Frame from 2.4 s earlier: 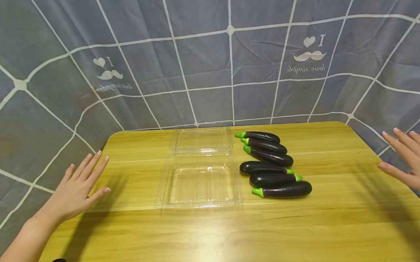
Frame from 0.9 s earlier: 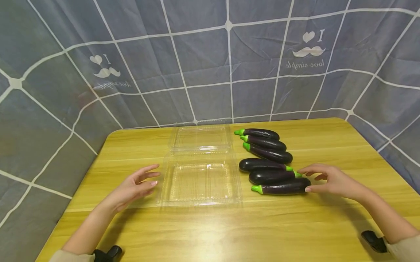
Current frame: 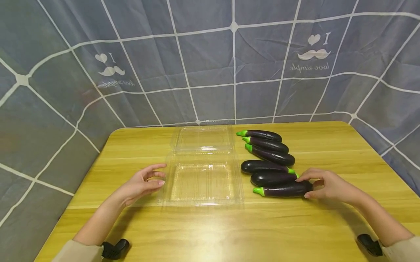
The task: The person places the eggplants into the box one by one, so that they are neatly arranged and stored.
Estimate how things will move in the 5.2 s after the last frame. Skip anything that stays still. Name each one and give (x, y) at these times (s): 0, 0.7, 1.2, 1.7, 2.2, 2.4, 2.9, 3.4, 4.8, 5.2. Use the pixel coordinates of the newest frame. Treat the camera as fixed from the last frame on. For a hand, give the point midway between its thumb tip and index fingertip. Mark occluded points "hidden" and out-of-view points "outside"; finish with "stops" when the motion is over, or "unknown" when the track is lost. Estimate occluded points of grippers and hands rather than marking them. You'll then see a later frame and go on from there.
dark purple eggplant with green stem: (285, 190) (286, 191) (286, 185) (279, 177) (270, 168) (266, 165) (253, 158) (237, 157) (202, 165) (203, 167)
right hand: (298, 190) (299, 191) (302, 184) (296, 176) (286, 167) (282, 164) (269, 157) (252, 157) (210, 163) (210, 166)

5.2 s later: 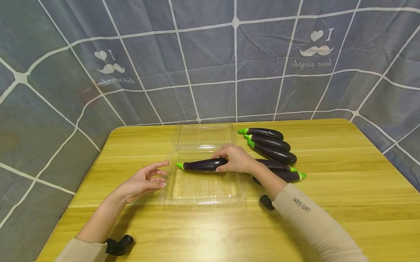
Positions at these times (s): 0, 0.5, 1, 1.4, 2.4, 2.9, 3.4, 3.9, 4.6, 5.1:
right hand: (212, 165) (211, 168) (211, 165) (216, 158) (256, 160) (274, 165) (282, 168) (280, 171) (281, 174) (280, 176)

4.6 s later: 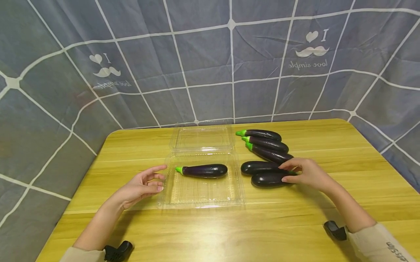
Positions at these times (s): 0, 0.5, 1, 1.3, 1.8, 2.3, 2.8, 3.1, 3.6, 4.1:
dark purple eggplant with green stem: (275, 179) (276, 180) (277, 182) (277, 183) (274, 183) (273, 181) (271, 177) (267, 174) (258, 171) (246, 169)
right hand: (279, 175) (279, 178) (278, 181) (278, 182) (277, 184) (275, 183) (274, 178) (271, 176) (262, 173) (250, 172)

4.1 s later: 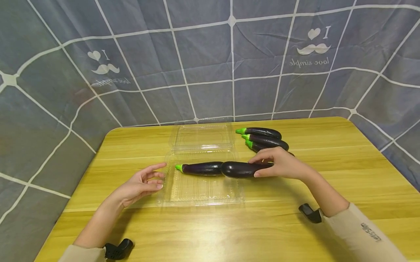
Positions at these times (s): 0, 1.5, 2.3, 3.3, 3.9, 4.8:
dark purple eggplant with green stem: (247, 170) (205, 177) (198, 181) stops
right hand: (250, 171) (205, 178) (198, 181) stops

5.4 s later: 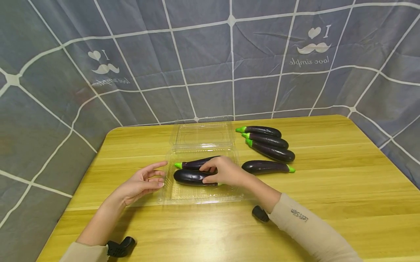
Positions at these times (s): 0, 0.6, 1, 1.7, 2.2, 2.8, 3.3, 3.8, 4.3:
dark purple eggplant with green stem: (266, 167) (266, 167) (266, 167) (266, 167) (266, 167) (264, 172) stops
right hand: (199, 177) (214, 169) (229, 165) (259, 162) (268, 163) (270, 165) (271, 165) (270, 168) (268, 171)

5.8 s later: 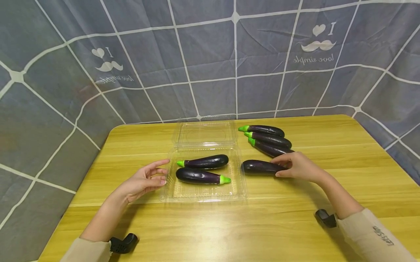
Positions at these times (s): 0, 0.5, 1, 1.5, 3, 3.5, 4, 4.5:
dark purple eggplant with green stem: (266, 168) (270, 166) (270, 164) (269, 162) (236, 163) (220, 166) (208, 173) (201, 181)
right hand: (272, 170) (275, 169) (276, 167) (276, 164) (241, 164) (227, 168) (216, 173) (207, 181)

